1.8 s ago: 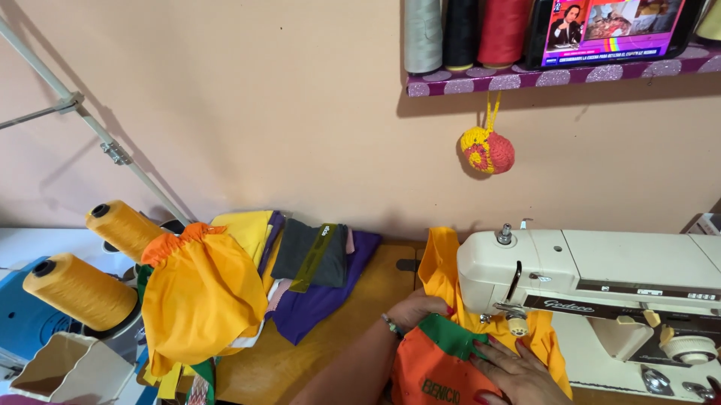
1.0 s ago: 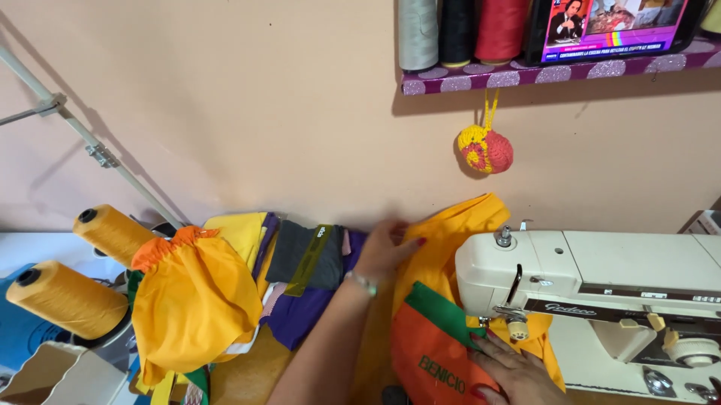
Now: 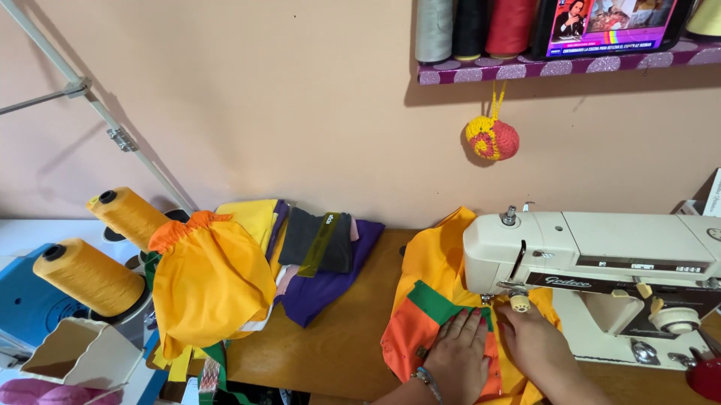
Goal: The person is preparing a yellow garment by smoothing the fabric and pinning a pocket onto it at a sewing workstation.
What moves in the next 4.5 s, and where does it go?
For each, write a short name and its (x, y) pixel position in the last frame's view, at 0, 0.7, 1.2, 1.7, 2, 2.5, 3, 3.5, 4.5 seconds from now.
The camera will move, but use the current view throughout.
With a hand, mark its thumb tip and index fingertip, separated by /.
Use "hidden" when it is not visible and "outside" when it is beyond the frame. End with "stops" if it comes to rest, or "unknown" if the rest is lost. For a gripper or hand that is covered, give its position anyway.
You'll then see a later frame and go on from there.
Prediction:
left hand: (488, 361)/(485, 322) (496, 368)/(486, 328) (495, 370)/(488, 324) (493, 373)/(487, 325) (493, 357)/(485, 327) (494, 335)/(489, 306) (489, 337)/(489, 317) (493, 358)/(485, 316) (497, 357)/(483, 309)
right hand: (501, 324)/(498, 310) (489, 315)/(488, 312) (493, 311)/(495, 317) (487, 305)/(491, 314) (496, 311)/(498, 315) (501, 315)/(503, 326) (495, 293)/(499, 303) (506, 353)/(502, 318) (492, 350)/(491, 307)

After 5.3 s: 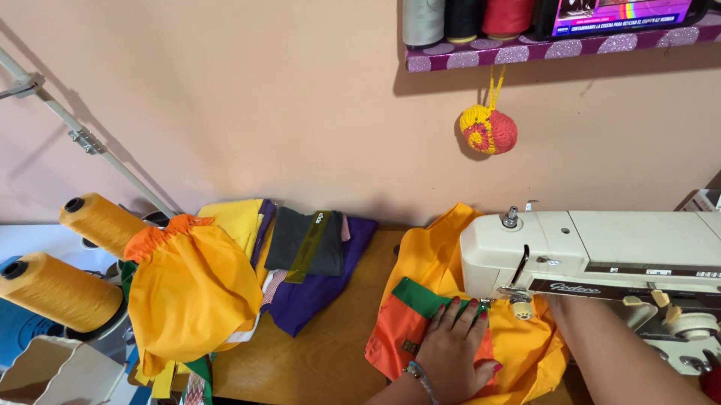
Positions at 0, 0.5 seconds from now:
right hand: (506, 269)/(518, 279) (499, 344)/(493, 313)

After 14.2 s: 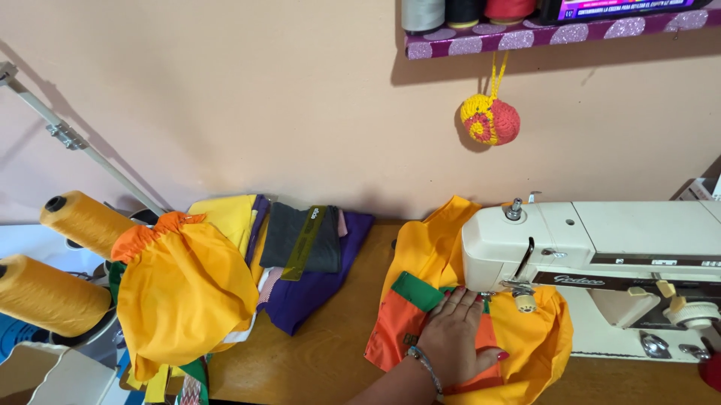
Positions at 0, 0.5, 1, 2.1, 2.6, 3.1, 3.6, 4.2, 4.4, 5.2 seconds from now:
left hand: (504, 355)/(479, 300) (505, 353)/(480, 298) (506, 354)/(479, 297) (501, 354)/(478, 298) (503, 350)/(480, 299) (499, 350)/(481, 298) (492, 343)/(485, 303) (486, 342)/(490, 308) (486, 343)/(490, 308) outside/(499, 388)

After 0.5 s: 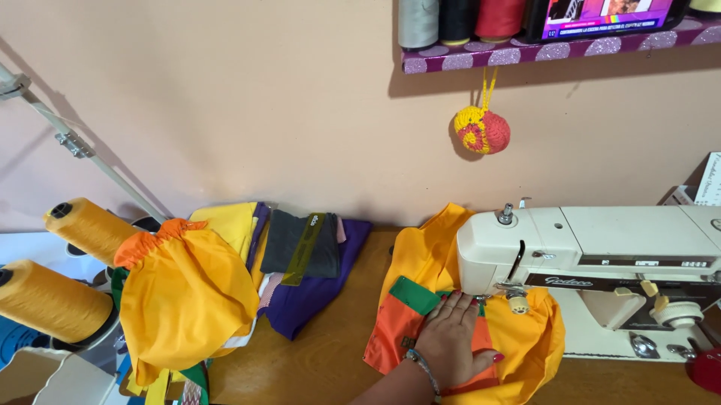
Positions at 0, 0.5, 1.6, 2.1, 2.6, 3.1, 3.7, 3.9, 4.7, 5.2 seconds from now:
left hand: (499, 355)/(474, 302) (499, 357)/(474, 301) (495, 357)/(472, 302) (497, 354)/(475, 303) (493, 353)/(475, 302) (487, 346)/(479, 307) (481, 346)/(484, 312) (480, 346)/(484, 312) outside/(493, 389) (437, 357)/(450, 358)

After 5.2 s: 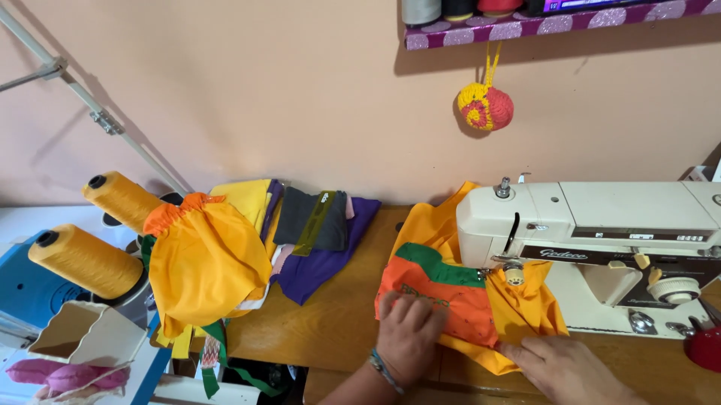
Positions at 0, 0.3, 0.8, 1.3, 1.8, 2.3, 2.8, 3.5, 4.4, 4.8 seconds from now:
yellow garment with orange and green pocket: (464, 281) (462, 285) (461, 287) (461, 287) (459, 287) (460, 289) (459, 285) (451, 273) (456, 281) (455, 281)
left hand: (429, 315)/(441, 316) (417, 336)/(426, 335) (476, 372)/(477, 354) (477, 346)/(475, 360) (477, 367)/(477, 369) (487, 316)/(479, 295) (488, 342)/(477, 281) (481, 332)/(470, 271) (488, 336)/(473, 275) (488, 336)/(473, 273)
right hand: (521, 365)/(500, 346) (516, 378)/(503, 358) (503, 373)/(491, 355) (515, 360)/(497, 348) (504, 364)/(495, 356) (492, 367)/(485, 359) (484, 352)/(506, 367) (491, 221)/(512, 250) (508, 304)/(501, 274) (512, 304)/(500, 273)

